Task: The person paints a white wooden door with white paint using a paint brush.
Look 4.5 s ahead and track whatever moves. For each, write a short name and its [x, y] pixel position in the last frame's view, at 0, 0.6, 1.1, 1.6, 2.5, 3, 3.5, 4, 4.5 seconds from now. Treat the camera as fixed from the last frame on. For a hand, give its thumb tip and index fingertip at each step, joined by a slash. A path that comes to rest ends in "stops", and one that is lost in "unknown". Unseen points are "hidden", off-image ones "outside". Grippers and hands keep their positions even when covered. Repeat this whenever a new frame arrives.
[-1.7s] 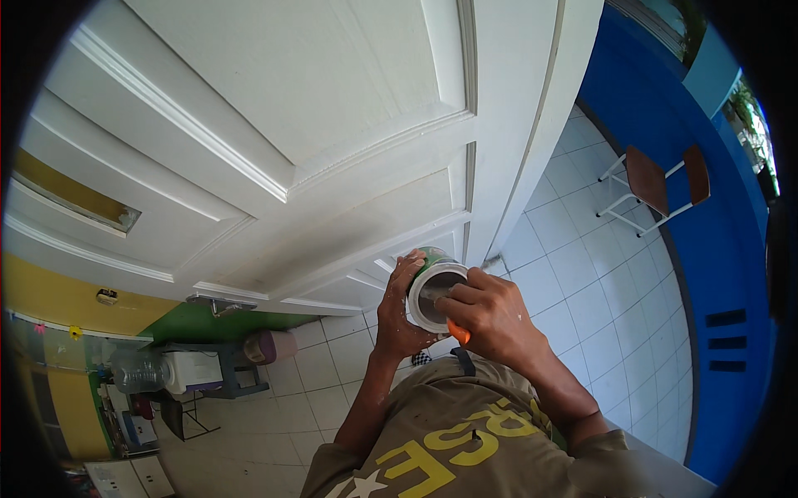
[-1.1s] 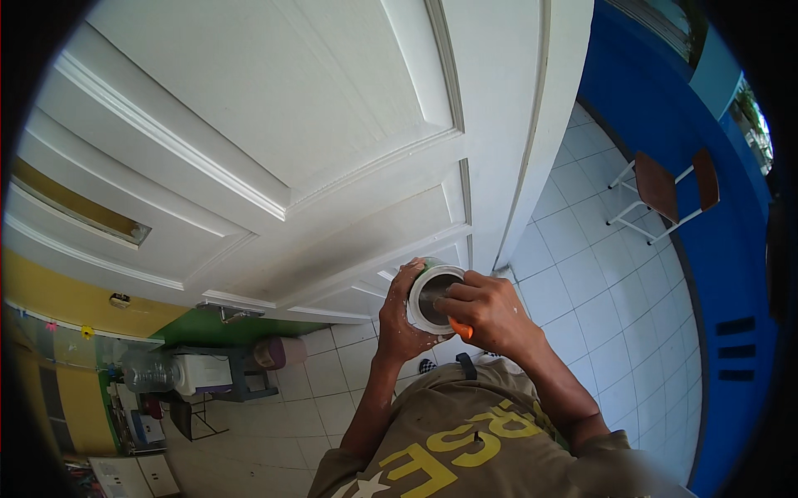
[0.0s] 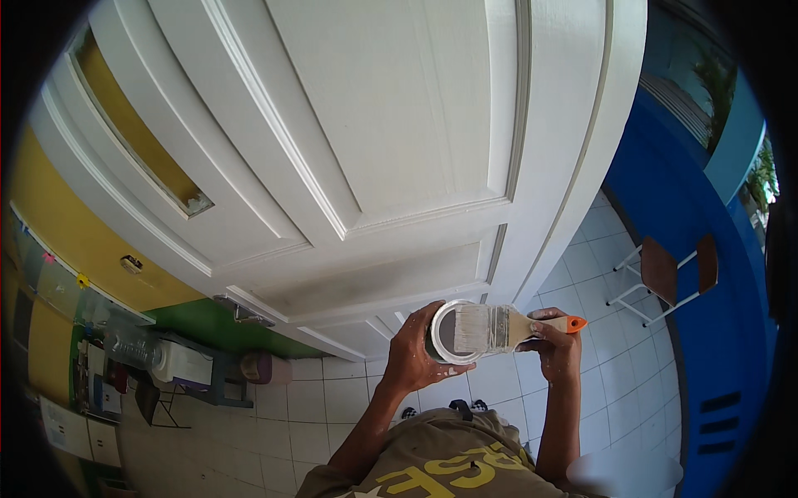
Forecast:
small can of white paint: [454, 332] [421, 277] [389, 333] [375, 362] [410, 374] [405, 370] [419, 374] [408, 377] [370, 375]
paint brush with orange-tipped handle: [514, 327] [509, 204] outside outside hidden [497, 205] [498, 14] [534, 119] [458, 235]
left hand: [471, 367]/[443, 304] [456, 326]/[404, 239] [404, 374]/[384, 296] [387, 397]/[375, 333] [418, 409]/[407, 341] [420, 403]/[402, 339] [431, 406]/[414, 344] [417, 410]/[402, 350] [382, 406]/[369, 347]
right hand: [536, 326]/[538, 316] [556, 208]/[538, 194] outside outside unknown

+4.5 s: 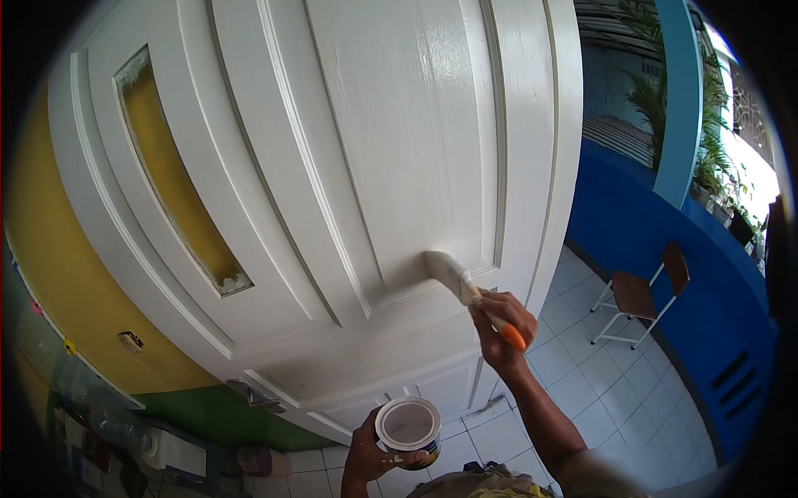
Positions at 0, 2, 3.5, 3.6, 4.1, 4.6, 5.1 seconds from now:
small can of white paint: [408, 431] [417, 430] [424, 400] [426, 399] [435, 392] [444, 394] [459, 402]
paint brush with orange-tipped handle: [471, 294] [441, 233] outside outside [394, 52] [416, 4] outside
left hand: [427, 453]/[400, 408] [429, 456]/[410, 409] [437, 421]/[417, 376] [438, 422]/[418, 377] [440, 422]/[425, 376] [449, 421]/[431, 377] [477, 420]/[447, 379]
right hand: [470, 310]/[474, 306] [448, 247]/[450, 239] outside unknown

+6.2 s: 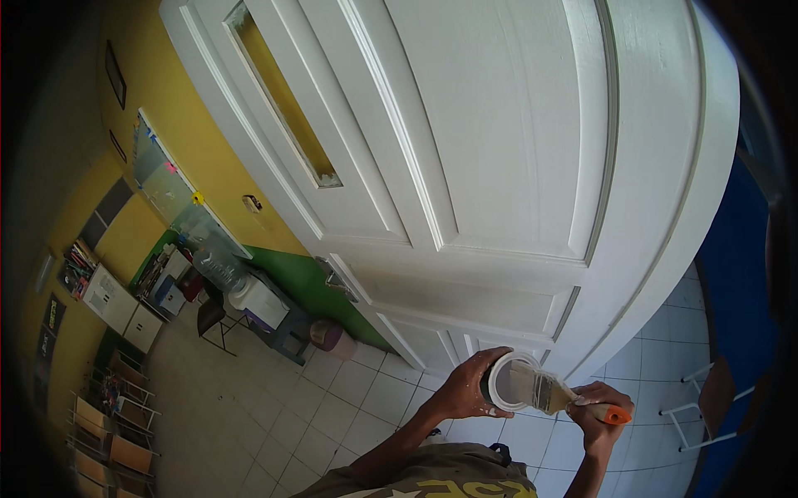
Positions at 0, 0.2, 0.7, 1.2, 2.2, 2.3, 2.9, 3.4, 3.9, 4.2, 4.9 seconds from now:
small can of white paint: [510, 381] [530, 402] [536, 401] [534, 403] [532, 407] [532, 403] [508, 385] [510, 366] [498, 303] [492, 289] [443, 337]
paint brush with orange-tipped handle: [561, 397] [562, 409] [544, 409] [542, 401] [551, 412] [556, 410] [545, 388] [561, 372] [590, 302] outside hidden
left hand: [508, 417]/[510, 349] [520, 430]/[535, 368] [530, 429]/[537, 364] unknown
right hand: [573, 410]/[584, 401] [564, 421]/[570, 406] [550, 409]/[550, 406] [547, 400]/[545, 400] [548, 425]/[547, 411] [551, 421]/[552, 406] [552, 395]/[560, 381] [576, 373]/[580, 364] [620, 303]/[626, 298] unknown

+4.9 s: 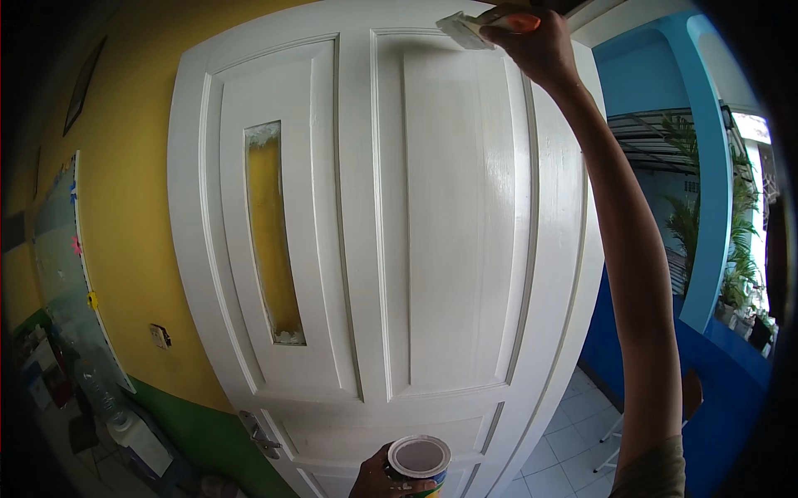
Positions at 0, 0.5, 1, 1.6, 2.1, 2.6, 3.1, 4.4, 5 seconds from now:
small can of white paint: [419, 466] [425, 470] [435, 473] [444, 475] [434, 479] [433, 482] [432, 487] outside outside
paint brush with orange-tipped handle: [484, 27] [438, 66] [473, 53] [513, 41] [512, 51] [505, 51] [517, 303] [455, 437] outside
left hand: [438, 483]/[419, 442] [435, 491]/[418, 449] [447, 488]/[429, 451] [457, 490]/[437, 458] [444, 494]/[425, 464] [446, 496]/[429, 466] outside/[427, 468] outside outside
right hand: [488, 27]/[491, 15] [449, 74]/[445, 70] [506, 19]/[500, 12] [519, 30]/[517, 23] outside outside [534, 316]/[531, 318] [446, 453]/[450, 449] outside

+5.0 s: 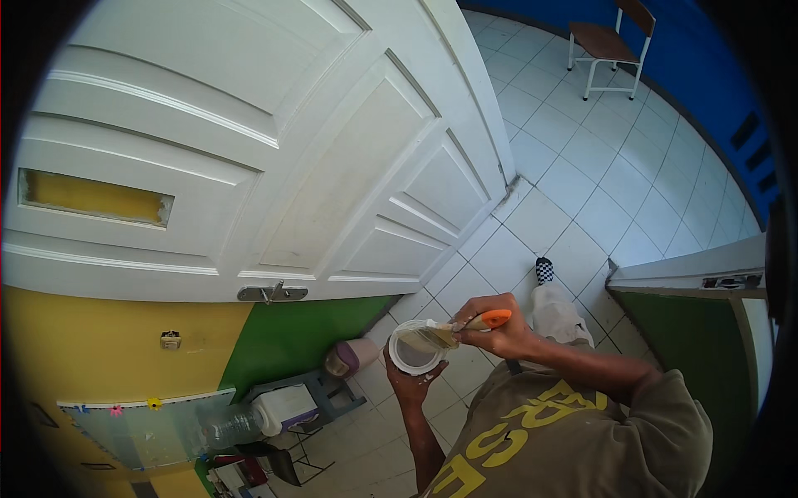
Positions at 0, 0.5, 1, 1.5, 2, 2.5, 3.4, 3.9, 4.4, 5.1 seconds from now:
small can of white paint: [416, 347] [446, 331] [444, 329] [446, 339] [433, 341] [433, 335] [438, 312] [419, 318] [399, 289] [384, 253]
paint brush with orange-tipped handle: [451, 331] [455, 342] [448, 356] [447, 359] [442, 348] [439, 343] [471, 294] [454, 299] [441, 270] [425, 235]
left hand: [446, 360]/[398, 335] [475, 352]/[423, 310] [477, 346]/[419, 307] [478, 358]/[421, 317] [472, 357]/[409, 322] [467, 354]/[406, 316] [471, 327]/[411, 297] [451, 334]/[394, 308] [427, 302]/[374, 276] [410, 270]/[361, 238]
right hand: [460, 336]/[459, 327] [476, 353]/[464, 350] [468, 361]/[457, 357] [467, 359]/[452, 362] [456, 344]/[441, 347] [456, 349]/[440, 348] [486, 284]/[490, 270] [469, 287]/[470, 278] [456, 259]/[459, 254] [438, 223]/[440, 217]

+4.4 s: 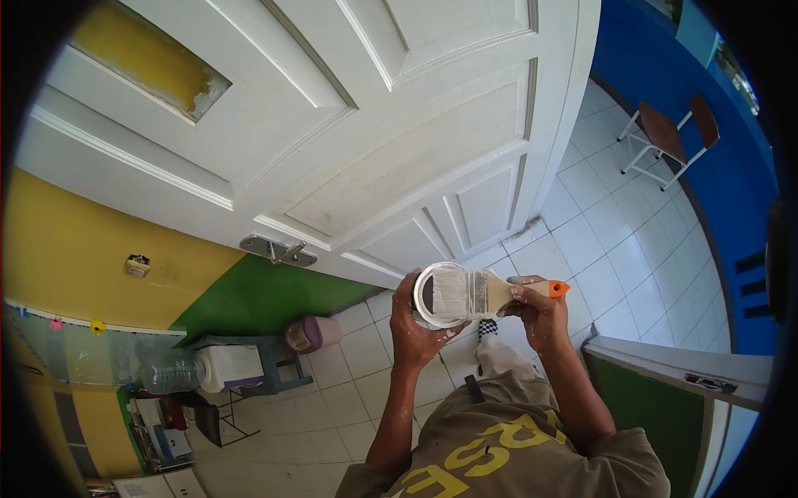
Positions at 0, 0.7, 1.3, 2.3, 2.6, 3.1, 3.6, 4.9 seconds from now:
small can of white paint: [441, 296] [437, 253] [411, 261] [370, 297] [370, 303] [385, 314] [402, 316] [407, 313]
paint brush with orange-tipped handle: [494, 293] [492, 252] [487, 242] [547, 123] [384, 204] [482, 145] [521, 122] [544, 162]
left hand: [463, 318]/[421, 274] [458, 280]/[416, 228] [427, 289]/[394, 237] [382, 324]/[366, 283] [382, 327]/[364, 292] [399, 337]/[375, 304] [416, 338]/[396, 308] [424, 335]/[399, 303]
right hand: [516, 288]/[515, 283] [513, 246]/[513, 240] [505, 241]/[508, 232] [542, 131]/[553, 124] [400, 203]/[402, 195] [502, 150]/[505, 146] [531, 134]/[535, 129] [547, 163]/[548, 156]

